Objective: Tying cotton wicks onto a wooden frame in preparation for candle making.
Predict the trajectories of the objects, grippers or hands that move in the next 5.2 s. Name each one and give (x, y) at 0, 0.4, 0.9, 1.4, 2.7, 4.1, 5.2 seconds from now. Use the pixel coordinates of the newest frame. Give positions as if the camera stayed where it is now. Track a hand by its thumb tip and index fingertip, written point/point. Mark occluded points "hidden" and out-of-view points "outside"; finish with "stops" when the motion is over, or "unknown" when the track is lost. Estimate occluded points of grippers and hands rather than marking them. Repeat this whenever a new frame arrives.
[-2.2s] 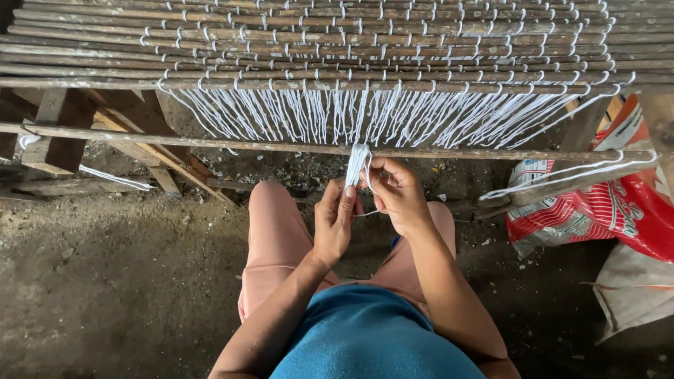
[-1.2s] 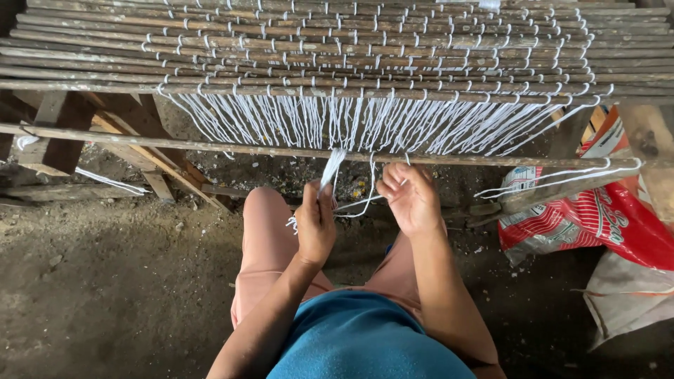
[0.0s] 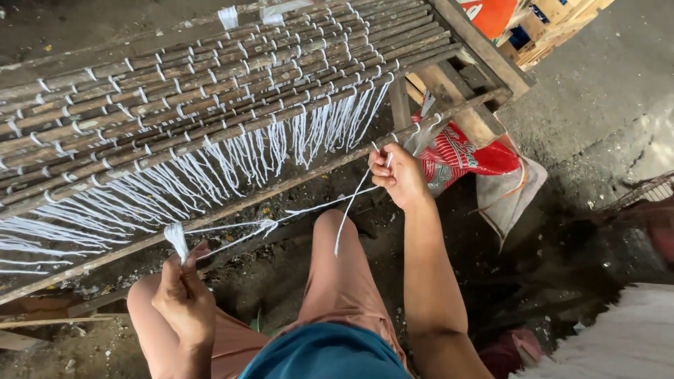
bundle of white cotton wicks: (177, 240) (180, 239) (195, 231) stops
white cotton wick: (363, 181) (356, 179) (379, 173) (350, 170) stops
white cotton wick: hidden hidden hidden (213, 263) (227, 267) (204, 272) (207, 264)
left hand: (183, 260)/(194, 256) (186, 260)/(196, 256) (201, 254)/(210, 256) (208, 251)/(216, 261) (226, 246)/(227, 249) (215, 250)/(221, 253) (226, 253)/(222, 255)
right hand: (382, 151)/(388, 158) (380, 144)/(383, 158) (349, 218)/(353, 221) (224, 256)/(219, 254) (250, 279)/(240, 277) (253, 265)/(242, 254) (214, 233)/(205, 224)

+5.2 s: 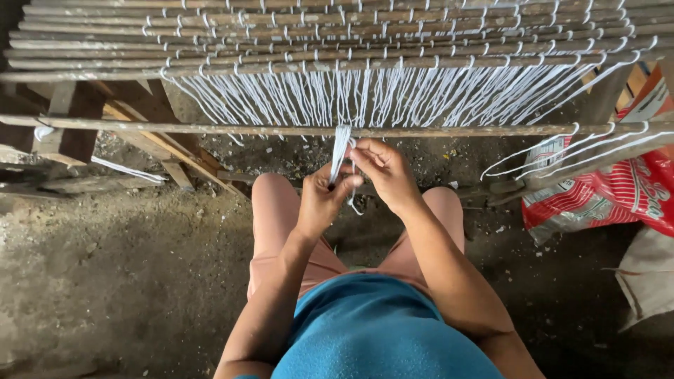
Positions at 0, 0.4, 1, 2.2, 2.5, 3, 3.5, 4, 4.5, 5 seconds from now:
bundle of white cotton wicks: (340, 151) (329, 140) (322, 145) (302, 149) (309, 148) (320, 146) (319, 141) (321, 142) (322, 142) (309, 140)
white cotton wick: (353, 174) (368, 153) (356, 149) (497, 156) (478, 152) (482, 148) stops
white cotton wick: hidden hidden hidden hidden hidden hidden hidden hidden (354, 145) (392, 161)
left hand: (358, 177)/(353, 177) (319, 158)/(330, 157) (322, 160)/(325, 163) (307, 162)/(304, 173) (316, 159)/(320, 167) (316, 157)/(322, 159) (315, 153)/(326, 151) (315, 153)/(326, 151) (317, 156)/(327, 155) (307, 153)/(316, 156)
right hand: (356, 155)/(351, 144) (376, 147)/(369, 141) (346, 163)/(337, 143) (510, 134)/(489, 135) (468, 162)/(441, 174) (378, 207)/(380, 203) (331, 142)/(328, 147) (342, 138)/(336, 143) (341, 153)/(336, 142) (413, 137)/(407, 143)

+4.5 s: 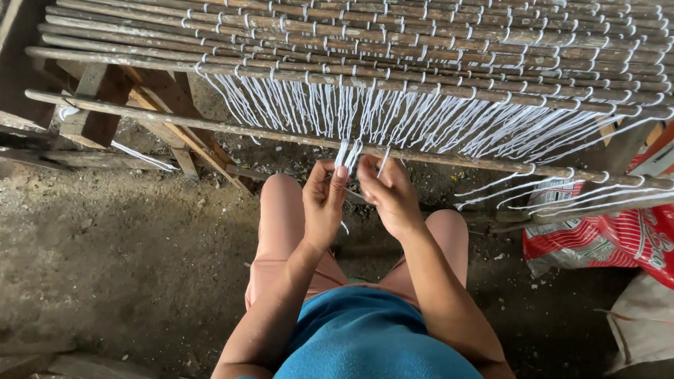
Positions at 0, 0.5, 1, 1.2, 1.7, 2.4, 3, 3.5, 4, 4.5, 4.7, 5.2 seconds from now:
bundle of white cotton wicks: (347, 157) (335, 155) (338, 155) (339, 158) (338, 153) (318, 152) (318, 152) (320, 153) (314, 153) (291, 148) (289, 149) (284, 145)
white cotton wick: (382, 166) (416, 186) (440, 191) (425, 189) (441, 176) (441, 176) (441, 176) (441, 176) hidden hidden hidden hidden
white cotton wick: hidden hidden hidden hidden hidden (349, 180) (386, 182) (373, 175) hidden hidden hidden hidden
left hand: (340, 171)/(350, 171) (331, 168)/(340, 171) (332, 167)/(340, 170) (330, 171)/(337, 174) (325, 166)/(334, 167) (315, 168)/(320, 166) (315, 164)/(320, 169) (314, 169)/(322, 167) (296, 161)/(307, 162) (294, 165)/(299, 168) (295, 169)/(301, 170) (283, 161)/(294, 164)
right hand: (365, 172)/(361, 159) (439, 165)/(431, 170) (467, 173)/(424, 182) (385, 207)/(386, 212) (345, 163)/(343, 156) (355, 154)/(336, 162) (425, 156)/(394, 168) (344, 237)/(351, 240) (329, 156)/(327, 160) (350, 153)/(345, 158) (329, 164)/(325, 155) (347, 148)/(328, 160)

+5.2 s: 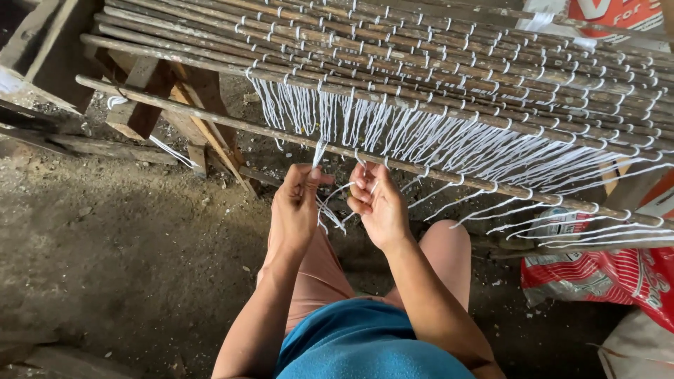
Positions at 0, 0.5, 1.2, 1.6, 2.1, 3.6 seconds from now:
bundle of white cotton wicks: (318, 155) (316, 158) (311, 164) (312, 164) (303, 155) (246, 138)
white cotton wick: (363, 182) (362, 174) (348, 193) hidden hidden hidden
left hand: (315, 170)/(325, 174) (313, 170)/(321, 171) (287, 176)/(303, 176) (293, 184)/(299, 185) (287, 162)/(294, 164) (224, 150)/(229, 152)
right hand: (379, 163)/(358, 173) (359, 176)/(346, 197) (345, 236)/(351, 234) (316, 175)/(311, 173) (325, 166)/(322, 170) (288, 161)/(277, 167)

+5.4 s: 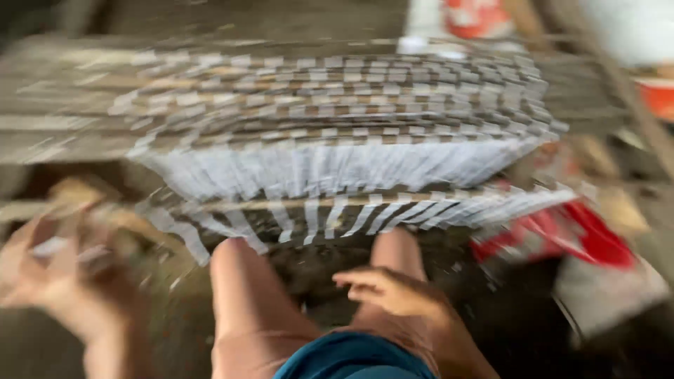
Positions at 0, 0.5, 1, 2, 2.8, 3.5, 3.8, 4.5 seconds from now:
wooden rod: (316, 201) (318, 182) (321, 156) stops
thin dark wooden rod: (364, 46) (364, 46) (364, 46) hidden (293, 169) (333, 201) (308, 198) (308, 198)
thick bundle of white cotton wicks: (413, 45) (413, 45) (413, 45) hidden (311, 197) (331, 214) (321, 215) (324, 216)
right hand: (354, 292)/(340, 278) (595, 183)/(595, 163) (546, 88)/(535, 73) unknown

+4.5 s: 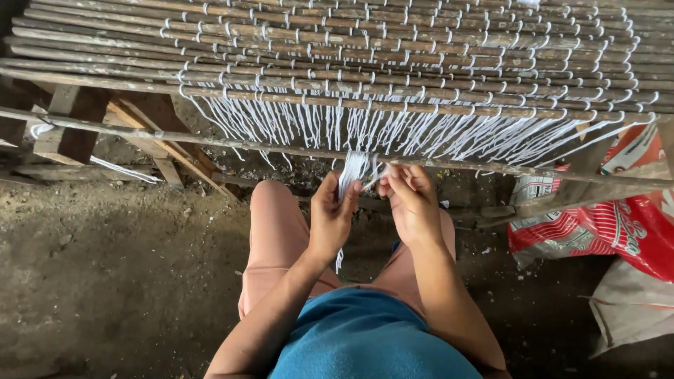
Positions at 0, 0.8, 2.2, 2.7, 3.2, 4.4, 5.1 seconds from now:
thick bundle of white cotton wicks: (354, 172) (327, 170) (349, 169) (349, 169) (348, 169) (322, 169) (316, 168)
white cotton wick: (383, 174) (578, 207) (623, 205) (623, 205) (623, 205) hidden hidden
white cotton wick: hidden hidden hidden (387, 177) (384, 173) (506, 196) (512, 200)
left hand: (355, 183)/(357, 186) (340, 181)/(340, 191) (346, 182)/(353, 183) (347, 182)/(354, 181) (352, 179)/(357, 180) (320, 182)/(330, 178) (317, 179)/(324, 183)
right hand: (392, 173)/(392, 169) (513, 177)/(498, 184) (380, 167)/(375, 164) (396, 174)/(391, 171) (357, 174)/(358, 169) (534, 186)/(534, 185) (533, 185)/(527, 197)

